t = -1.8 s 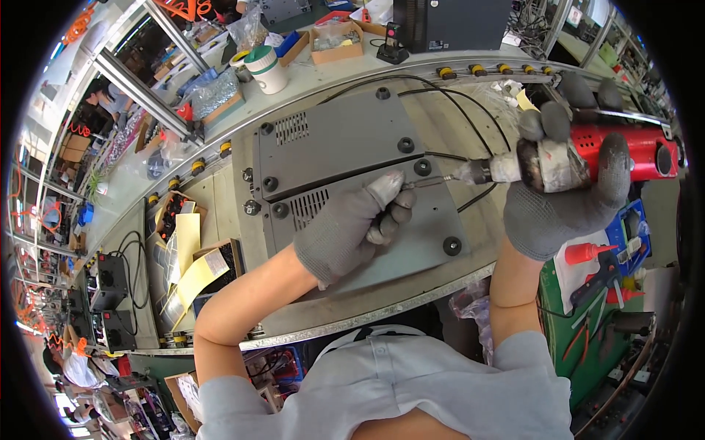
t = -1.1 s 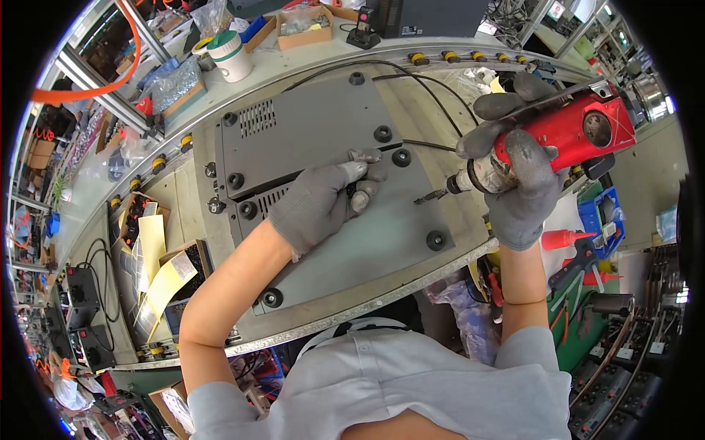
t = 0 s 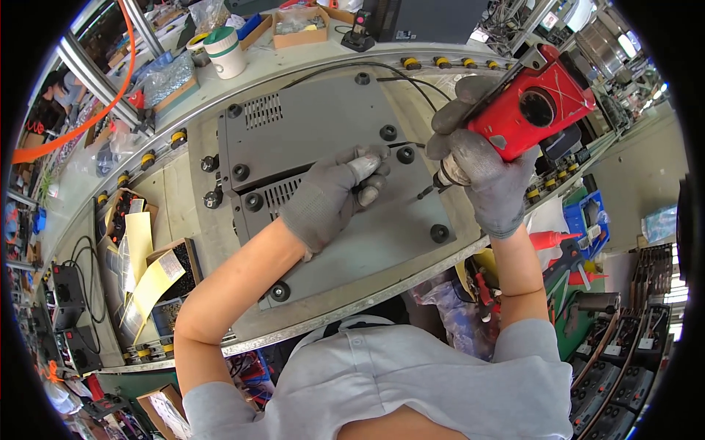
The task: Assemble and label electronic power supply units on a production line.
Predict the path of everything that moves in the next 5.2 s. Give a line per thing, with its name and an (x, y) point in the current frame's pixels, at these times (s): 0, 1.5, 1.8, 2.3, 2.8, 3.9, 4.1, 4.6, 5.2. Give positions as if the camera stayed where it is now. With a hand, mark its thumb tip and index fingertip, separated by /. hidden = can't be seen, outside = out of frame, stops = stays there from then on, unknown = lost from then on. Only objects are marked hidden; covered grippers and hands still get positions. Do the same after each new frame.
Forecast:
red pneumatic screwdriver: (512, 119) (486, 30) (473, 28) (431, 14) (411, 7) outside outside (221, 8) (210, 36)
left hand: (372, 160)/(385, 157) (330, 111)/(345, 124) (330, 93)/(349, 110) (314, 109)/(327, 101) (312, 99)/(327, 102) (241, 122)/(264, 132) (225, 126)/(248, 135) (178, 160)/(200, 145) (187, 185)/(204, 178)
right hand: (503, 122)/(454, 98) (506, 24)/outside (467, 16)/outside (399, 18)/outside (372, 21)/(377, 2) outside outside (190, 40)/(195, 14) (186, 76)/(186, 50)

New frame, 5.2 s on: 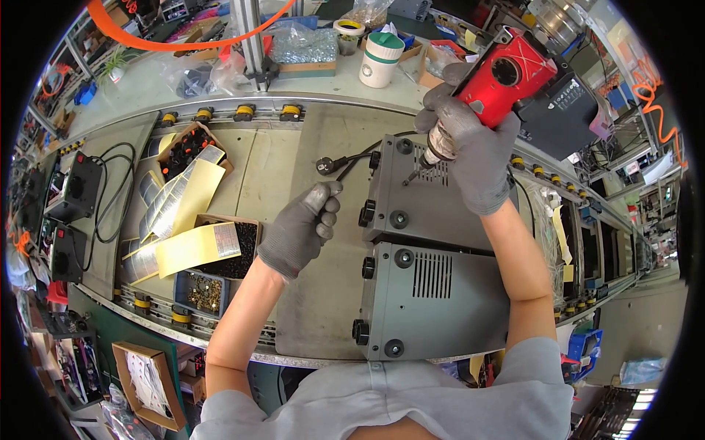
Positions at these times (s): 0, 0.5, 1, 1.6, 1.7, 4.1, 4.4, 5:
red pneumatic screwdriver: (487, 93) (482, 86) (597, 228) (606, 311) (604, 310) hidden hidden outside
silver rating label: (226, 239) (226, 239) (226, 239) (226, 239) (226, 239) (226, 239) (226, 239) (262, 222)
left hand: (322, 188)/(339, 189) (346, 205)/(360, 200) (375, 240)/(392, 267) (393, 275)/(411, 288) (392, 274)/(414, 286) (212, 246)/(194, 250) (191, 236)/(159, 241) (187, 267)/(159, 212)
right hand: (437, 103)/(444, 73) (430, 98)/(438, 72) (612, 252)/(610, 119) (613, 345)/(625, 219) (613, 337)/(621, 218) unknown

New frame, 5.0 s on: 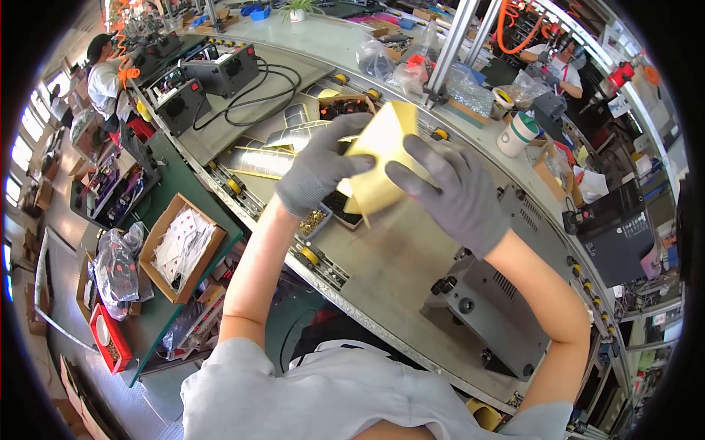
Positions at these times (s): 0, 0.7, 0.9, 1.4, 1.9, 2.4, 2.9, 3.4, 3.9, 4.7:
yellow backing strip with one label: (383, 148) (416, 200) (424, 174) (425, 210) (450, 302) (489, 315) (516, 343) (569, 280) (563, 254) (564, 257)
yellow backing strip with a few labels: hidden (376, 209) (359, 219) (351, 207) (342, 195) stops
silver rating label: (376, 196) (416, 205) (417, 185) (424, 189) (446, 240) (471, 281) (478, 278) (573, 217) (529, 236) (540, 242)
left hand: (374, 162)/(369, 120) (400, 145)/(385, 109) (395, 145)/(409, 158) (419, 215)/(426, 183) (457, 283)/(469, 250) (468, 303)/(476, 285) (501, 323)/(507, 297) (579, 235)/(558, 248) (511, 209)/(522, 196) (506, 211)/(519, 202)
right hand: (426, 183)/(393, 167) (452, 167)/(437, 146) (468, 149)/(454, 123) (459, 198)/(451, 174) (465, 269)/(480, 249) (489, 305)/(511, 288) (507, 306)/(526, 294) (582, 227)/(580, 218) (545, 226)/(539, 227) (543, 239)/(543, 244)

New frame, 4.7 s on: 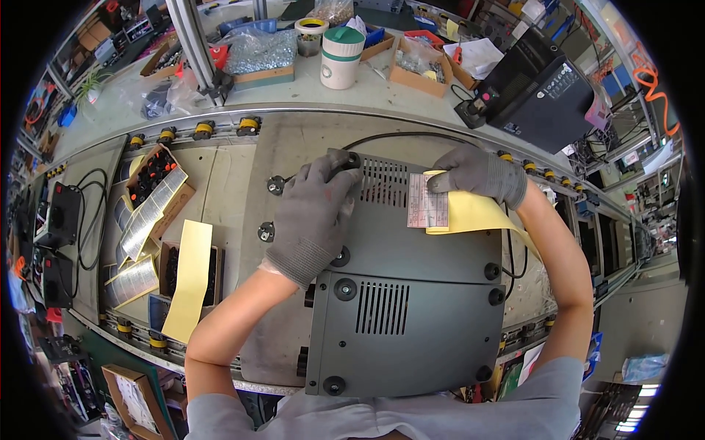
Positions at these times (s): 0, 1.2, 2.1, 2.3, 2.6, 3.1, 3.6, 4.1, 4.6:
yellow backing strip with one label: (476, 214) (508, 208) hidden hidden hidden hidden hidden hidden hidden
yellow backing strip with a few labels: (188, 280) (188, 280) (165, 284) (174, 289) stops
strip of silver labels: (152, 209) (152, 209) (152, 209) (152, 209) (154, 206) (143, 213) (196, 277) (211, 371) (230, 415)
silver rating label: hidden hidden hidden hidden hidden hidden (127, 274) (151, 359) (191, 386)
left hand: (343, 198)/(357, 172) (426, 254)/(413, 182) (151, 298)/(148, 282) (157, 300)/(150, 283) (147, 247)/(124, 225) (118, 259)/(112, 239) (272, 397)/(204, 389) (204, 392)/(182, 353) (214, 394)/(208, 382)
right hand: (432, 189)/(440, 187) (486, 186)/(489, 185) (397, 246)/(376, 223) (374, 288)/(352, 268) (398, 306)/(388, 288) (305, 342)/(306, 290) (192, 340)/(162, 275) (194, 395)/(147, 373) (195, 402)/(188, 383)

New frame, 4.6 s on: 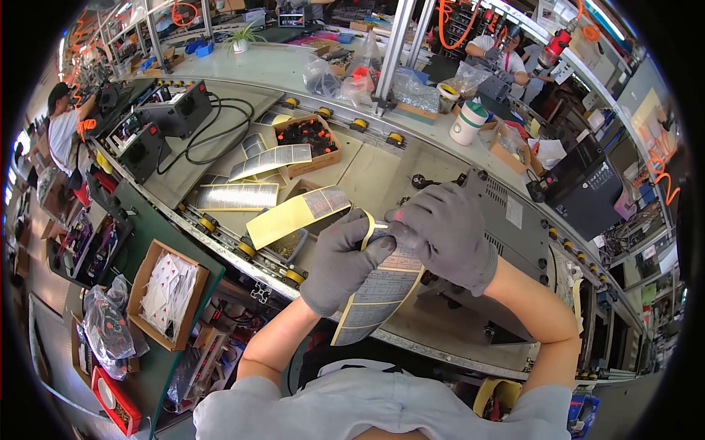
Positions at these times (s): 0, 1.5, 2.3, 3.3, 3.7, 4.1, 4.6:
strip of silver labels: (380, 280) (386, 280) (305, 233) (300, 152) stops
silver rating label: (386, 229) (418, 218) (468, 187) (515, 277) (500, 260) (512, 269) (513, 269)
left hand: (392, 248)/(394, 236) (399, 250)/(405, 240) (312, 194)/(315, 194) (500, 281)/(498, 240) (456, 267)/(464, 239) (449, 269)/(464, 249) (451, 268)/(464, 252)
right hand: (397, 233)/(398, 218) (413, 220)/(408, 218) (486, 183)/(478, 180) (506, 283)/(501, 280) (506, 262)/(502, 267) (515, 272)/(511, 280) (514, 273)/(516, 284)

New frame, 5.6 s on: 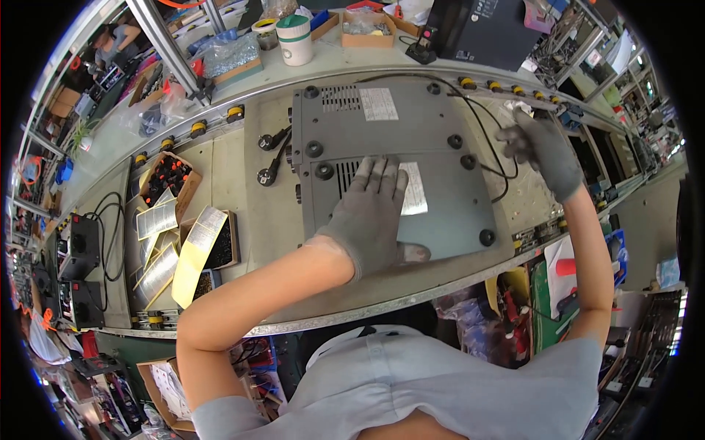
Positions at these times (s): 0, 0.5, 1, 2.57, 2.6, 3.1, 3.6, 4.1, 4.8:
grey power supply unit: (380, 115) (380, 135) (364, 145) (342, 127) stops
grey power supply unit: (402, 209) (402, 209) (402, 209) (409, 189) (401, 183) (379, 180) (379, 180) (379, 180) (374, 186)
short white wire: hidden hidden hidden hidden hidden hidden (154, 374) (103, 334) (395, 184)
left hand: (429, 249)/(403, 165) (257, 134)/(270, 154) (293, 122)/(301, 140) (339, 257)/(304, 206) (353, 249)/(311, 199) (156, 373)/(148, 370) (155, 373)/(153, 374) (109, 339)/(108, 338) (334, 264)/(329, 256)
right hand: (520, 114)/(507, 140) (447, 160)/(437, 150) (435, 165)/(430, 157) (509, 178)/(491, 166) (521, 168)/(499, 160) (478, 151)/(476, 141) (466, 156)/(465, 150) (479, 186)/(481, 166) (452, 155)/(447, 145)

